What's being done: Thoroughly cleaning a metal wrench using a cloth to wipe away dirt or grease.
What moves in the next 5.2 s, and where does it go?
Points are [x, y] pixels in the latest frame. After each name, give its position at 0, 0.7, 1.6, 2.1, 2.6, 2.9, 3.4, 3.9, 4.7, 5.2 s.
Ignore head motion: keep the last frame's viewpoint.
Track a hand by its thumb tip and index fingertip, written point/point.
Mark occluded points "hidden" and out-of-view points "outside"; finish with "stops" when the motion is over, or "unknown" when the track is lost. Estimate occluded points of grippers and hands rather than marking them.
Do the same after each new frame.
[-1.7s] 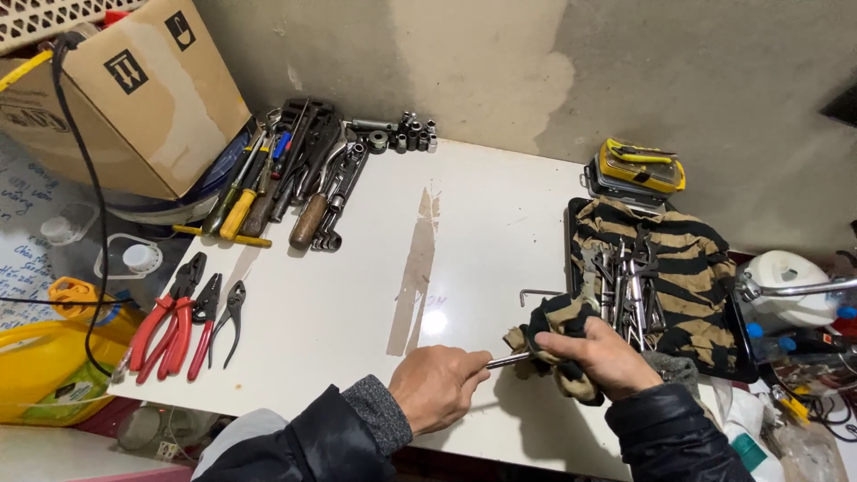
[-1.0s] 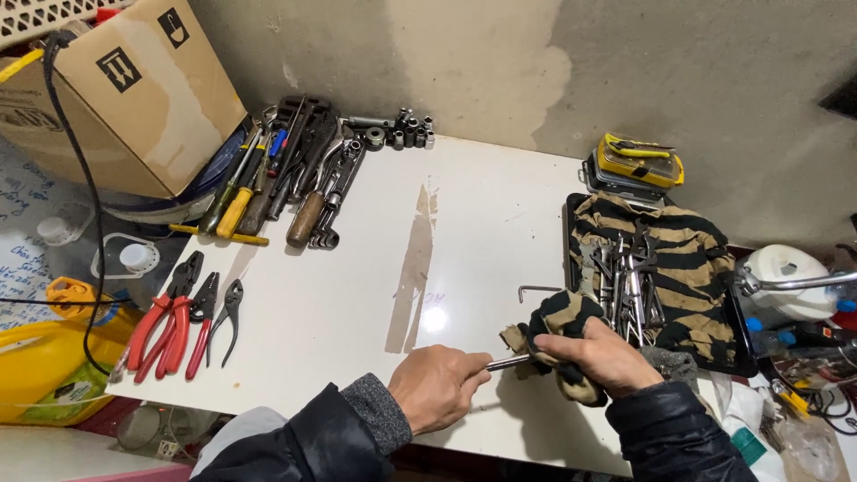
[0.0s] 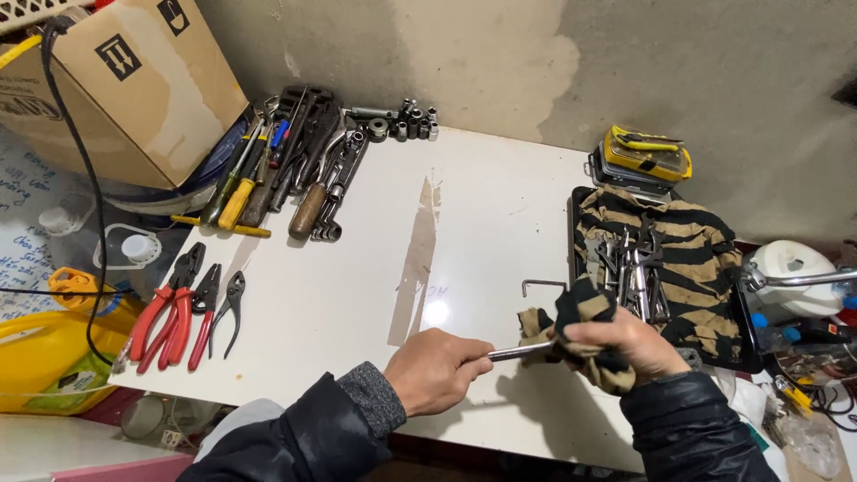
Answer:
silver combination wrench: [503, 355] [499, 337] [502, 336] [501, 337] [501, 339] [499, 330] [486, 316] [478, 315] [483, 330] [495, 345]
black and tan striped rag: [581, 332] [601, 293] [549, 311] [560, 307] [566, 306] [546, 317] [541, 319] [510, 350] [515, 296] [530, 322]
left hand: [486, 360]/[489, 364] [484, 343]/[486, 349] [487, 341]/[509, 352] [489, 344]/[511, 355] [490, 346]/[512, 357] [488, 333]/[503, 345] [482, 322]/[491, 332] [479, 325]/[487, 330] [483, 340]/[489, 342] [493, 360]/[498, 358]
right hand: [565, 334]/[560, 328] [574, 291]/[580, 318] [545, 321]/[539, 284] [554, 285]/[541, 285] [555, 287]/[544, 283] [553, 270]/[526, 278] [520, 268]/[535, 305] [522, 369]/[511, 334] [540, 305]/[522, 272] [529, 288]/[528, 280]

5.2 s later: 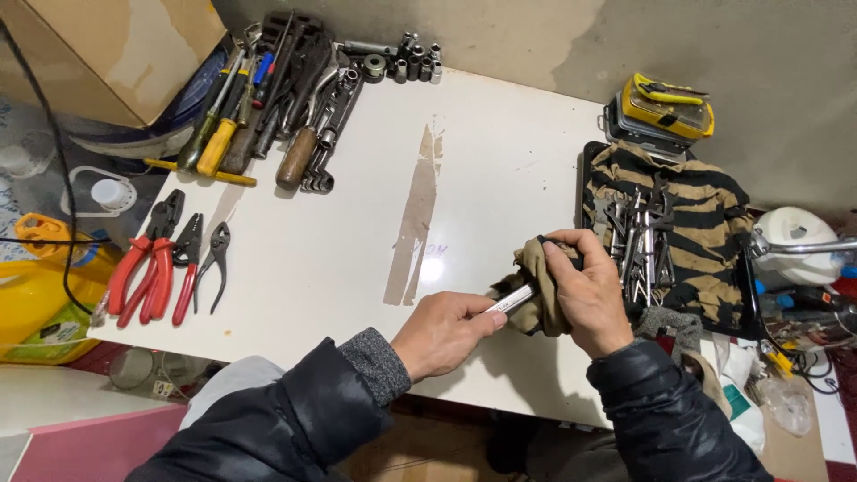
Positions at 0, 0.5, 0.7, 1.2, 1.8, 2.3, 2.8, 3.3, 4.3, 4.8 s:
silver combination wrench: [501, 307] [499, 307] [505, 318] [486, 297] [484, 310] [510, 321] [485, 296] [519, 336] [505, 310] [507, 317]
black and tan striped rag: [538, 284] [548, 295] [546, 288] [546, 321] [548, 348] [557, 288] [547, 319] [554, 283] [553, 282] [563, 271]
left hand: [498, 322]/[503, 320] [499, 325]/[504, 319] [506, 338]/[513, 313] [479, 309]/[481, 300] [474, 316]/[481, 300] [504, 337]/[519, 322] [479, 304]/[478, 299] [521, 354]/[536, 359] [499, 311]/[499, 344] [511, 308]/[525, 338]
right hand: [541, 248]/[539, 239] [545, 263]/[547, 251] [554, 252]/[560, 251] [533, 296]/[527, 276] [535, 321]/[528, 301] [562, 250]/[570, 238] [534, 288]/[527, 268] [582, 249]/[584, 242] [565, 251]/[566, 240] [556, 257]/[581, 226]

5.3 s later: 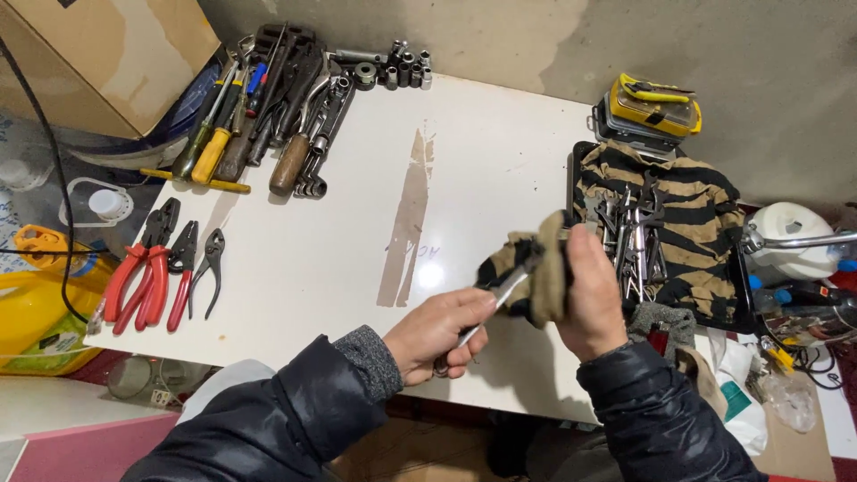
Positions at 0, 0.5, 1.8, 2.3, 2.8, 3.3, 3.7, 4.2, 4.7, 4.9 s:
silver combination wrench: [493, 303] [489, 303] [484, 308] [492, 292] [496, 301] [480, 301] [474, 366] [475, 397] [498, 341] [491, 360]
black and tan striped rag: [536, 270] [530, 273] [525, 275] [553, 257] [541, 286] [495, 306] [498, 347] [514, 332] [494, 358] [519, 318]
left hand: [491, 300]/[500, 311] [483, 299]/[504, 310] [486, 301]/[508, 312] [483, 296]/[503, 312] [491, 307]/[497, 318] [475, 308]/[483, 325] [471, 366]/[466, 399] [463, 414]/[471, 440] [459, 386]/[459, 394] [492, 379]/[468, 395]
right hand: [569, 232]/[552, 227] [520, 249]/[531, 240] [526, 242]/[539, 249] [585, 214]/[561, 210] [535, 257]/[548, 232] [516, 285]/[495, 301] [492, 329]/[489, 320] [534, 301]/[519, 287] [488, 341]/[479, 331] [541, 291]/[530, 277]

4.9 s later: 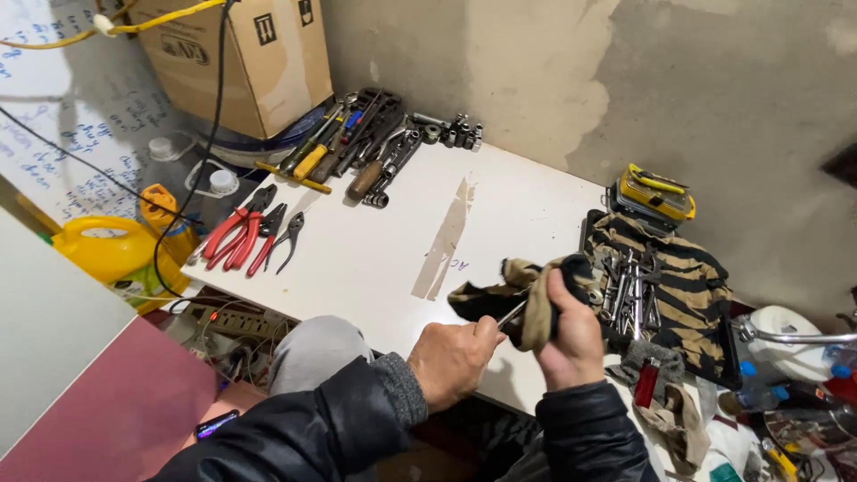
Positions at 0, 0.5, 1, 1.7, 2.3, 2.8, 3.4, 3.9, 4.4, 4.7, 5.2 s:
silver combination wrench: [505, 320] [508, 304] [503, 306] [515, 298] [506, 289] [511, 292] [515, 285] [507, 288] [503, 288] [512, 310] [501, 290]
black and tan striped rag: [530, 297] [516, 305] [520, 288] [551, 276] [517, 288] [536, 275] [544, 267] [536, 268] [519, 279] [534, 282] [561, 272]
left hand: [504, 335]/[483, 346] [504, 306]/[489, 331] [499, 319]/[484, 336] [505, 298]/[505, 326] [488, 317]/[483, 326] [507, 295]/[502, 316] [506, 284]/[506, 307] [506, 281]/[503, 301] [508, 296]/[499, 316] [517, 320]/[506, 334] [494, 294]/[500, 317]
right hand: [549, 275]/[542, 268] [522, 289]/[515, 285] [538, 269]/[528, 265] [565, 258]/[560, 252] [518, 275]/[517, 271] [545, 263]/[539, 254] [556, 253]/[555, 250] [545, 255]/[547, 240] [521, 268]/[522, 263] [546, 263]/[542, 261] [562, 249]/[576, 256]

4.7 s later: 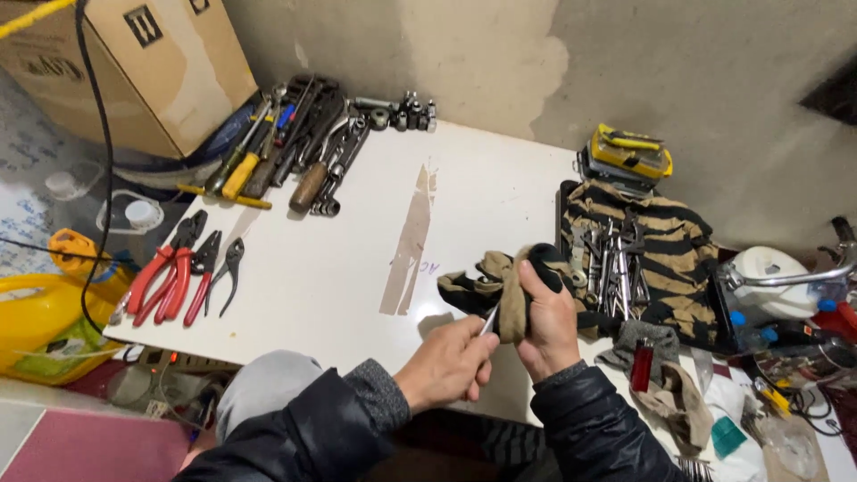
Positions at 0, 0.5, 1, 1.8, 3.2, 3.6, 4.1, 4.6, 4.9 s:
silver combination wrench: [487, 325] [473, 303] [469, 313] [472, 314] [473, 320] stops
black and tan striped rag: [509, 287] [537, 276] [501, 264] [505, 257] [500, 271] [519, 276] [516, 278] [506, 282] [527, 278]
left hand: [495, 337]/[485, 355] [465, 310]/[476, 334] [454, 293]/[474, 339] [477, 321]/[477, 343] [474, 340]/[458, 346] [475, 340]/[462, 347] [473, 338]/[461, 348] [464, 342]/[458, 348] [466, 341]/[460, 347]
right hand: [520, 264]/[515, 260] [534, 251]/[551, 253] [488, 269]/[494, 247] [494, 263]/[499, 243] [484, 281]/[487, 262] [531, 245]/[525, 248] [514, 249]/[514, 273] [493, 273]/[494, 264] [524, 250]/[526, 251]

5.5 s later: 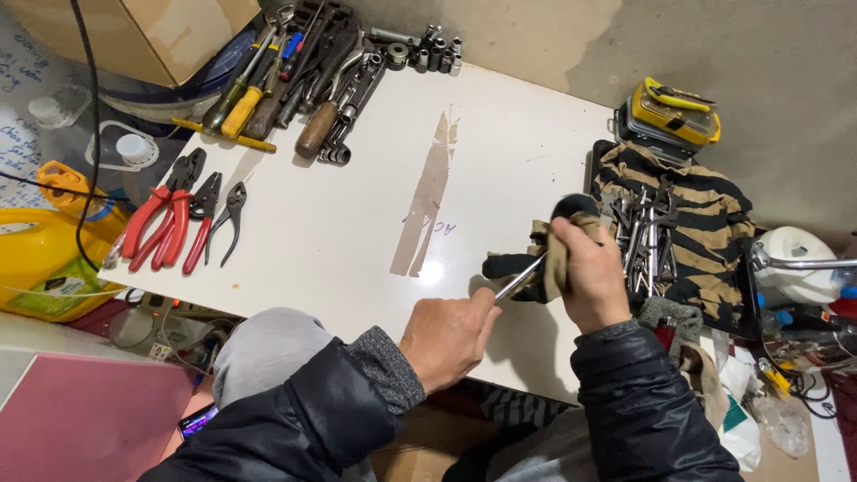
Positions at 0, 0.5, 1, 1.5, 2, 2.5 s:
silver combination wrench: [502, 295] [496, 285] [497, 279] [497, 273] [491, 256] [479, 250]
black and tan striped rag: [549, 249] [532, 255] [540, 245] [577, 237] [492, 273] [566, 213]
left hand: [489, 313]/[482, 317] [483, 310]/[477, 312] [493, 290]/[491, 309] [482, 272]/[507, 282] [480, 264]/[496, 267] [467, 259]/[481, 251]
right hand: [547, 219]/[548, 219] [518, 239]/[522, 236] [540, 213]/[546, 204] [588, 199]/[586, 208] [471, 319]/[478, 282] [564, 223]/[568, 194]

